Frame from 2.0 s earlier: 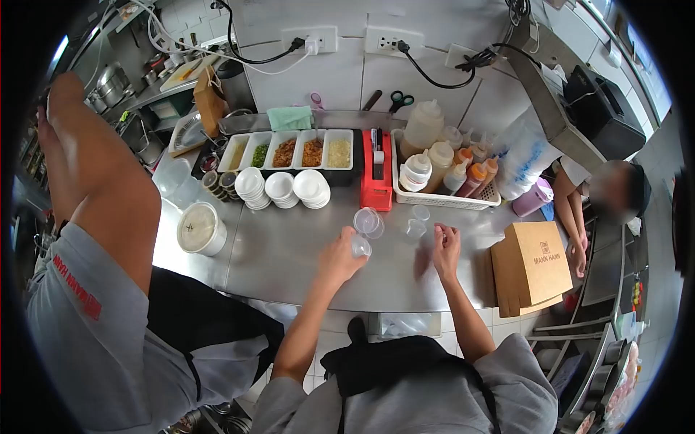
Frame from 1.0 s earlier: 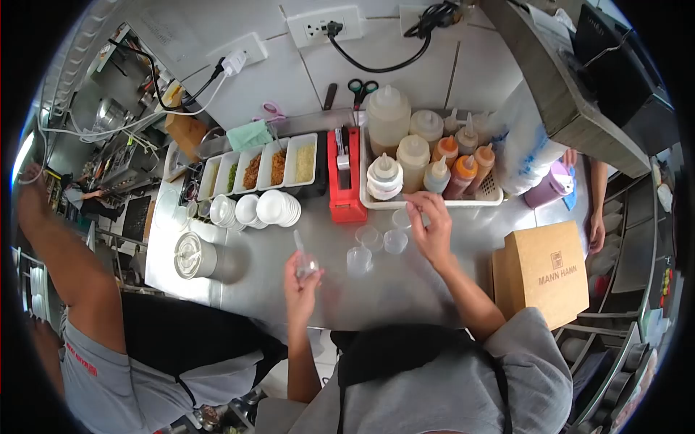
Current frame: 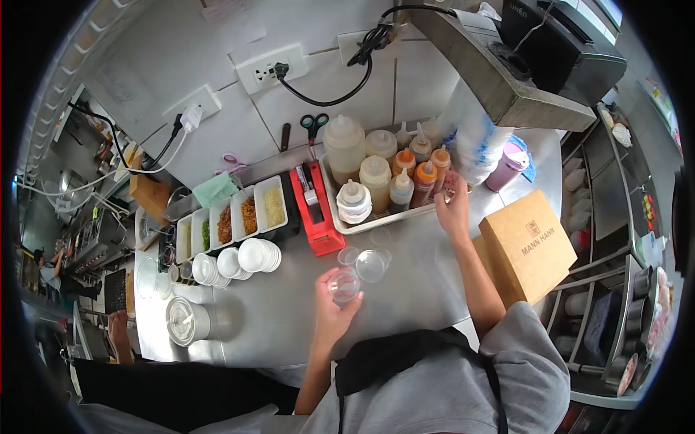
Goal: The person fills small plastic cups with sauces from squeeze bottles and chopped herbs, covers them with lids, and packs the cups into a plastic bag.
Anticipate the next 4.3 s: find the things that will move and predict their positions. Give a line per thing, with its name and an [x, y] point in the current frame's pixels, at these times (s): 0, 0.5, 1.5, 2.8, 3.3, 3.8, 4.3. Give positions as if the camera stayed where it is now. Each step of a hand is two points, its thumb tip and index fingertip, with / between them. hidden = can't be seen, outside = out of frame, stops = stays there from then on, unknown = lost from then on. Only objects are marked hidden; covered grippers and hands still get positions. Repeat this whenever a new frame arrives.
small clear plastic cup with hinged lid: [344, 286] [377, 277] [415, 268] [417, 262] stops
squeeze bottle of red sauce: [439, 169] [447, 176] [454, 236] [464, 223] [461, 223] [474, 221] [482, 217]
left hand: [361, 296]/[337, 269] [389, 291]/[374, 260] [423, 279]/[416, 250] [424, 274]/[417, 244] stops
right hand: [441, 191]/[450, 171] [443, 184]/[460, 153] [453, 243]/[443, 235] [458, 234]/[462, 228] [456, 233]/[447, 224] [466, 228]/[464, 224] [472, 229]/[476, 223]

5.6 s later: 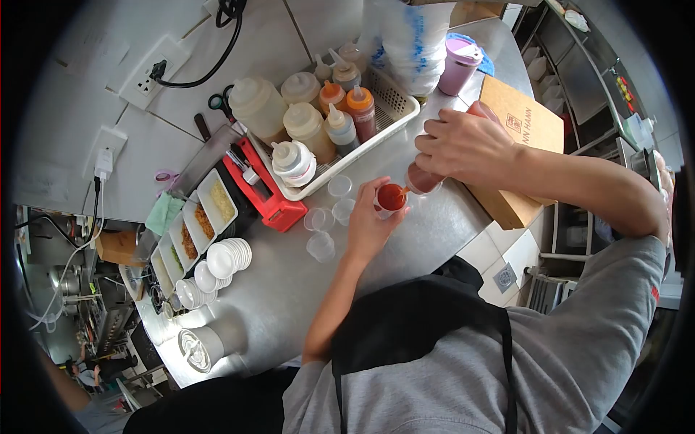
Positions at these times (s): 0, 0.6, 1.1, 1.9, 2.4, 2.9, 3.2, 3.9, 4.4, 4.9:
small clear plastic cup with hinged lid: [391, 197] [359, 191] [359, 205] [397, 218] [395, 222] [410, 211] [415, 219] [424, 222] [419, 226] [407, 226]
squeeze bottle of red sauce: [447, 152] [390, 77] [384, 96] stops
left hand: [407, 209]/[386, 179] [380, 199]/[357, 171] [379, 216]/[355, 185] [410, 222]/[389, 195] [383, 206]/[376, 201] [393, 184]/[392, 189] [401, 186]/[398, 190] [418, 219]/[399, 196] [410, 218]/[392, 200] [397, 213]/[389, 200]
right hand: [444, 160]/[437, 154] [378, 91]/[393, 55] [377, 95]/[387, 86] [383, 171]/[395, 194] [384, 184]/[390, 193] [415, 177]/[413, 204] [417, 187]/[411, 209] [419, 195]/[421, 216] [408, 204]/[416, 218] [399, 200]/[412, 222]

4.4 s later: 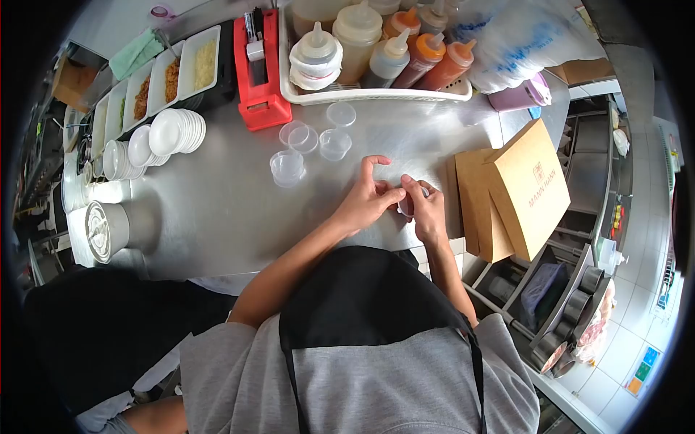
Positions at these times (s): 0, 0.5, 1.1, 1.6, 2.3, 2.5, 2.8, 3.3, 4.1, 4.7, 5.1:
small clear plastic cup with hinged lid: [407, 205] [395, 198] [389, 188] [384, 181] stops
small clear plastic cup with hinged lid: [335, 144] [335, 144] [335, 144] [337, 144] [346, 160] [372, 160] [370, 163] [378, 155] [373, 142] [357, 130] [352, 141]
squeeze bottle of orange sauce: [402, 26] [402, 26] [405, 26] outside [416, 138] [428, 139] [425, 137] [441, 132] [456, 121] [497, 19] [414, 11]
left hand: [401, 191]/[390, 162] [393, 179]/[390, 160] [407, 176]/[403, 148] [340, 162]/[331, 135] [348, 183]/[336, 134] [373, 181]/[371, 128] [377, 179]/[375, 125] [383, 175]/[378, 123] [378, 162]/[363, 106] [367, 154]/[339, 85] [363, 171]/[330, 96]
right hand: [407, 176]/[404, 194] [399, 167]/[397, 195] [414, 27]/[409, 5] outside [418, 179]/[422, 117] [444, 176]/[442, 125] [444, 153]/[426, 118] [453, 131]/[445, 121] [470, 145]/[475, 111] [458, 33]/[486, 3] [401, 17]/outside

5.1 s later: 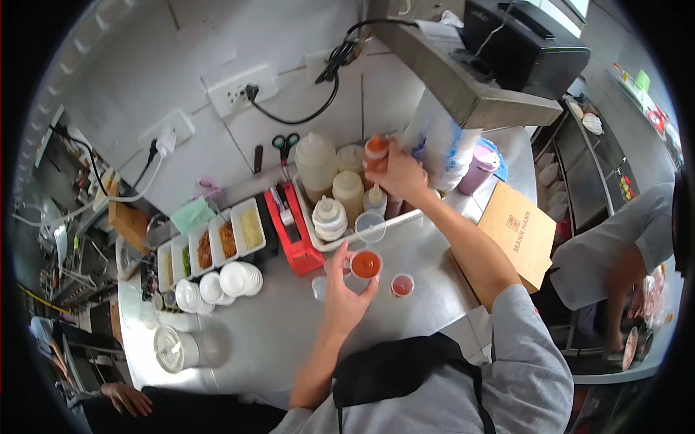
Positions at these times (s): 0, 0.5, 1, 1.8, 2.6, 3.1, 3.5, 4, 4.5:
small clear plastic cup with hinged lid: [365, 265] [374, 261] [386, 266] [377, 273] [378, 257] [384, 262] stops
squeeze bottle of orange sauce: [377, 158] [379, 176] stops
left hand: [376, 280]/[343, 243] [383, 276]/[340, 235] [392, 282]/[358, 240] [366, 261]/[361, 251] [368, 239]/[365, 245] [372, 241]/[369, 244] stops
right hand: [368, 174]/[387, 143] [390, 169]/[393, 175] [360, 239]/[378, 258] [372, 246]/[381, 261] [378, 226]/[382, 245] [390, 240]/[389, 259] [396, 236]/[391, 257] [389, 242]/[389, 262] [391, 241]/[389, 259]

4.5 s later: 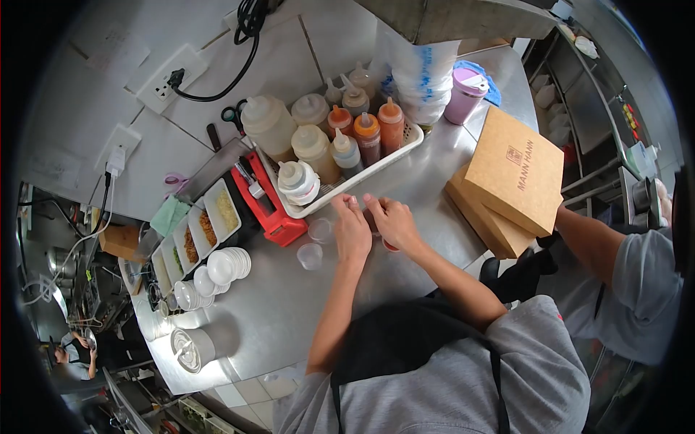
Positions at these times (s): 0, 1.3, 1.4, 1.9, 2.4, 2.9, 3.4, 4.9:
small clear plastic cup with hinged lid: [370, 220] [388, 216] [387, 215] [387, 216] [392, 228] [386, 243] [374, 235] [374, 235]
small clear plastic cup with hinged lid: [309, 256] [309, 256] [309, 256] [309, 256] [309, 256] [309, 256] [311, 257] [213, 328]
left hand: [353, 197]/[348, 197] [378, 224]/[357, 207] [378, 224]/[356, 207] [375, 227]/[353, 213] [375, 227]/[364, 218] [376, 234]/[377, 237] [323, 261]/[301, 253] [211, 342]/[190, 335]
right hand: [369, 194]/[374, 213] [376, 207]/[383, 218] [376, 206]/[382, 218] [368, 211]/[377, 219] [383, 210]/[390, 216] [387, 227]/[384, 229] [361, 214]/[361, 210] [188, 280]/[186, 276]

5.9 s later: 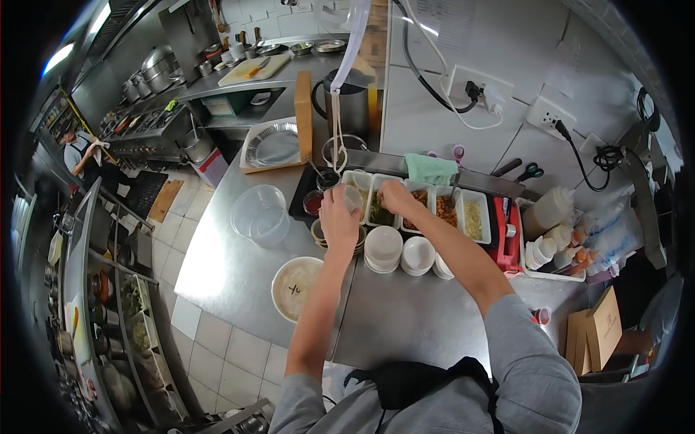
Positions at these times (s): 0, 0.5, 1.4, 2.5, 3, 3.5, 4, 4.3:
small clear plastic cup with hinged lid: [350, 200] [368, 194] [360, 193] [372, 197] [374, 206] [424, 245] [462, 296] [464, 348]
left hand: [359, 209]/[344, 187] [383, 200]/[363, 184] [372, 199]/[352, 185] [389, 207]/[372, 186] [397, 210]/[382, 190] [436, 260]/[438, 232] [474, 318]/[470, 284] [472, 366]/[476, 338]
right hand: [383, 202]/[381, 198] [367, 190]/[365, 181] [378, 204]/[380, 204] [376, 187]/[377, 186] [386, 197]/[382, 195] [447, 270]/[452, 261] [508, 318]/[510, 312] [497, 321]/[477, 326]

